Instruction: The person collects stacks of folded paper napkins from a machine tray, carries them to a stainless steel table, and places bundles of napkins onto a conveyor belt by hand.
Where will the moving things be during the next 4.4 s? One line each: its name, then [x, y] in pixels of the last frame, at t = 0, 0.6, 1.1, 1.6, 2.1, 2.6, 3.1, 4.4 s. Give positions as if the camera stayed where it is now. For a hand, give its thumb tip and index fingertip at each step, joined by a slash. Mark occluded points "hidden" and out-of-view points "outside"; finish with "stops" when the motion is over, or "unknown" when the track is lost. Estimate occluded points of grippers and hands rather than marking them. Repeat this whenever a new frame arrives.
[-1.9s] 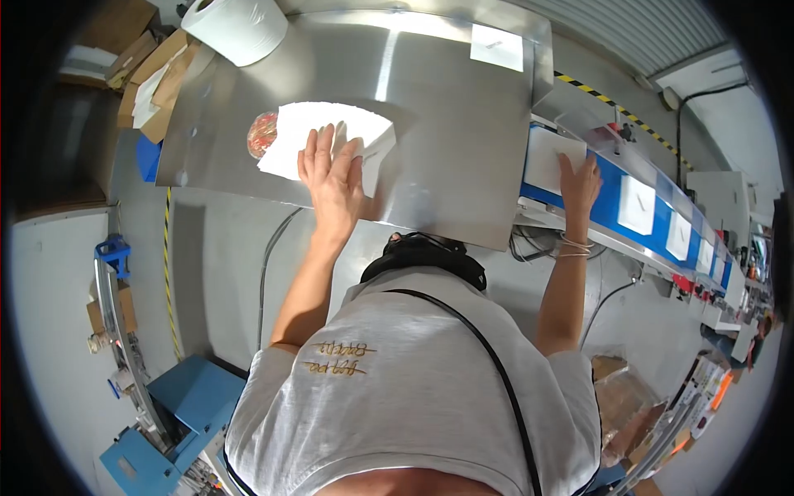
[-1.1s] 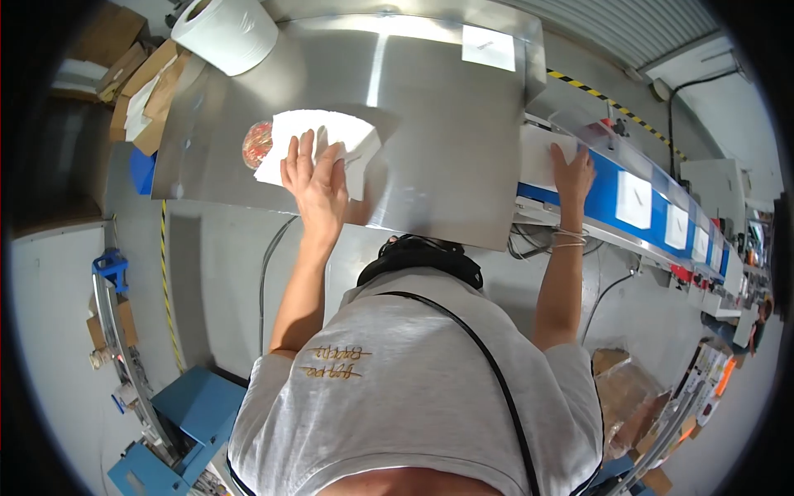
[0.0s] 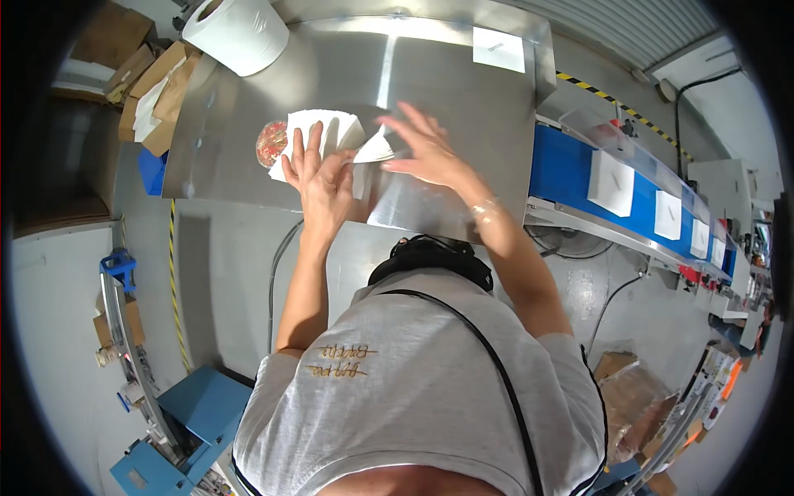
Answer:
white folded napkin bundle: [373, 148] [564, 160] [718, 251] [718, 251] [718, 251] [718, 251] [718, 251] hidden
white folded napkin bundle: hidden hidden [320, 151] [576, 165] [700, 234] stops
white folded napkin bundle: hidden hidden hidden hidden [481, 180] [577, 172] [631, 195] [631, 195]
white folded napkin bundle: hidden hidden hidden hidden hidden hidden [465, 169] [686, 223]
short stack of white napkins: [320, 143] [310, 141] [285, 140] [439, 151] [508, 169] [524, 182] [501, 158] [631, 189]
left hand: [345, 167]/[348, 152] [330, 162]/[329, 142] [330, 161]/[314, 136] [390, 170]/[389, 141] [437, 191]/[448, 173] [426, 182]/[430, 158] [426, 184]/[434, 165] [526, 183]/[534, 150]
right hand: [394, 156]/[399, 118] [557, 144]/[578, 141] [369, 149]/[370, 126] [587, 158]/[599, 160] [479, 194]/[486, 161] [586, 165]/[593, 169] [463, 182]/[464, 150] [612, 169]/[612, 167]

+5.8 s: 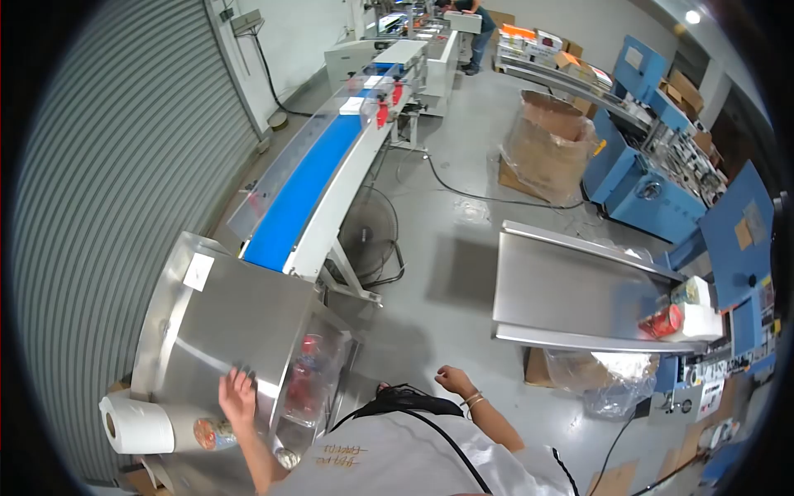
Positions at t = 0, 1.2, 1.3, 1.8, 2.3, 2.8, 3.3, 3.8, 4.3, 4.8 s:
red cylindrical container: [661, 322] [661, 322] [661, 322] [661, 322] [663, 318] [662, 324] [666, 323] [664, 323] [661, 319] [657, 300]
left hand: [224, 377]/[236, 372] [641, 356]/[639, 356] [643, 345]/[642, 344] [662, 329]/[669, 307] [669, 334]/[674, 302] [669, 338]/[671, 307] [667, 337]/[672, 305] [666, 337]/[668, 307] [662, 334]/[669, 302] [661, 310]/[666, 285]
right hand: [435, 378]/[439, 374] [561, 447]/[555, 449] [576, 433]/[570, 438] [668, 363]/[667, 363] [683, 351]/[686, 344] [680, 348]/[684, 341] [676, 349]/[680, 342] [691, 332]/[692, 330] [677, 326]/[683, 315] [677, 331]/[682, 319]

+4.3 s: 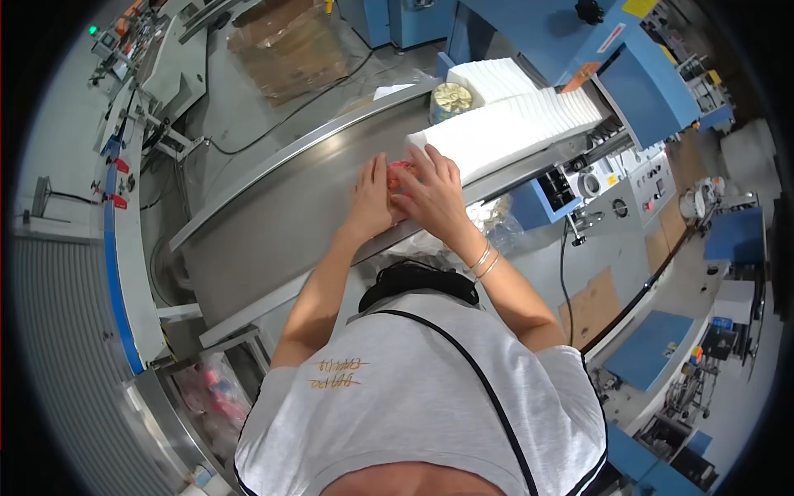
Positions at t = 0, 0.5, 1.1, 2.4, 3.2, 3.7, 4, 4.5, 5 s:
red cylindrical container: [398, 180] [356, 170] [340, 166] stops
left hand: [406, 206]/[381, 157] [370, 180]/[344, 146] [446, 198]/[431, 175] stops
right hand: [400, 194]/[399, 171] [432, 187]/[427, 164] [513, 173]/[515, 162] [559, 148]/[573, 139] [555, 146]/[575, 133] [559, 145]/[580, 127] stops

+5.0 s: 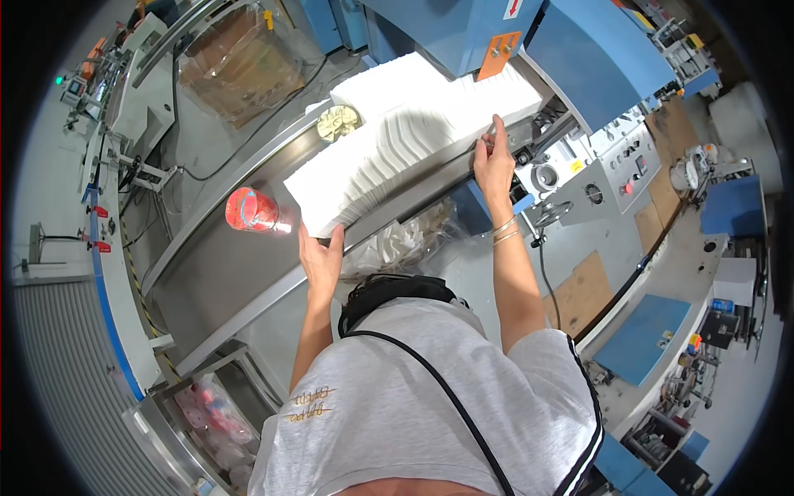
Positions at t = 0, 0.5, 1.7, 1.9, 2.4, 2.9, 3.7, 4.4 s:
long stack of white napkins: [388, 156] [387, 155] [378, 155] [378, 157] [375, 159] stops
left hand: [338, 228]/[314, 212] [339, 227]/[312, 209] [337, 227]/[306, 208] [336, 226]/[303, 208] [332, 223]/[298, 209] [330, 225]/[300, 212] [328, 226]/[300, 212] [287, 223]/[291, 211]
right hand: [482, 143]/[499, 118] [482, 143]/[493, 122] [476, 136]/[486, 117] [476, 137]/[487, 114] [468, 145]/[482, 117] [463, 144]/[479, 118] stops

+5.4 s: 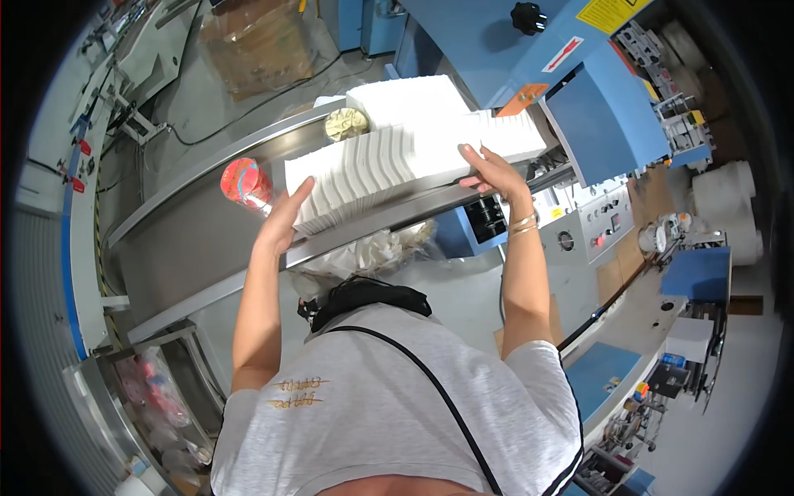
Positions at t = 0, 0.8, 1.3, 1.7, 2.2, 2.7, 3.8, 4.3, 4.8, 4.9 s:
long stack of white napkins: [382, 167] [309, 200] [240, 220] [235, 222] [248, 212] [264, 208] [265, 208] [246, 216] [201, 242] [196, 244]
red cylindrical container: [246, 184] [246, 184] [246, 184] [246, 184] [231, 137] [400, 146] [416, 157] [429, 158] stops
left hand: [310, 181]/[301, 183] [255, 228]/[249, 215] [195, 253]/[190, 242] [199, 248]/[190, 238] [199, 251]/[189, 237] [200, 251]/[191, 239] [198, 250]/[194, 239] [199, 254]/[194, 246] [139, 268]/[151, 259] [141, 268]/[152, 255]
right hand: [462, 150]/[473, 147] [366, 193]/[386, 164] [286, 200]/[305, 165] [267, 175]/[288, 133] [215, 160]/[237, 114] [388, 142]/[427, 135] [401, 145]/[442, 141] [311, 158]/[340, 167] [275, 180]/[293, 184] [249, 191]/[277, 183]

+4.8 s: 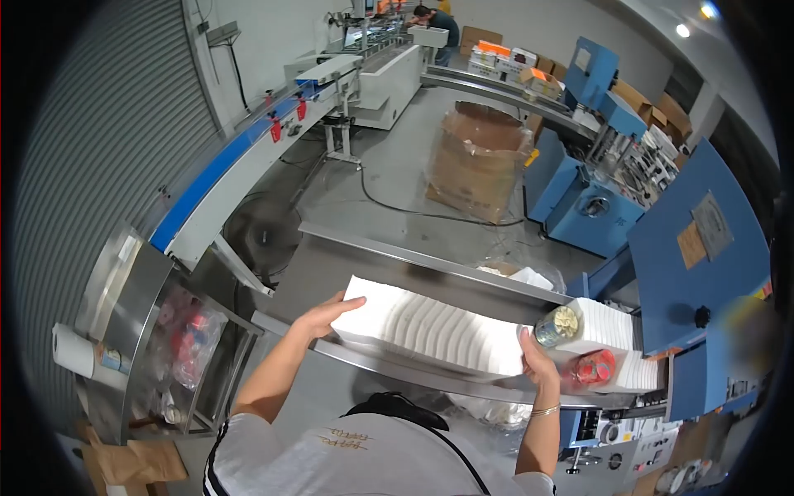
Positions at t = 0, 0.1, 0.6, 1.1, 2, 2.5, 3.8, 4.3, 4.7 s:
long stack of white napkins: [429, 330] [429, 329] [417, 323] [242, 286] [119, 306] [119, 297] [113, 291] stops
white folded napkin bundle: hidden hidden hidden hidden hidden hidden hidden [153, 260] [183, 207]
left hand: [368, 302]/[359, 293] [373, 306]/[364, 293] [381, 317]/[376, 298] [201, 298]/[208, 275] [106, 321]/[113, 331] [127, 274]/[145, 282] [142, 269]/[131, 262] [139, 271]/[130, 264] [136, 275]/[131, 268]
right hand: [518, 333]/[511, 338] [507, 331]/[506, 330] [457, 341]/[476, 320] [283, 292]/[328, 252] [113, 274]/[125, 272] [103, 311]/[102, 307] [144, 259]/[137, 257] [152, 250]/[153, 249] [176, 200]/[184, 187]

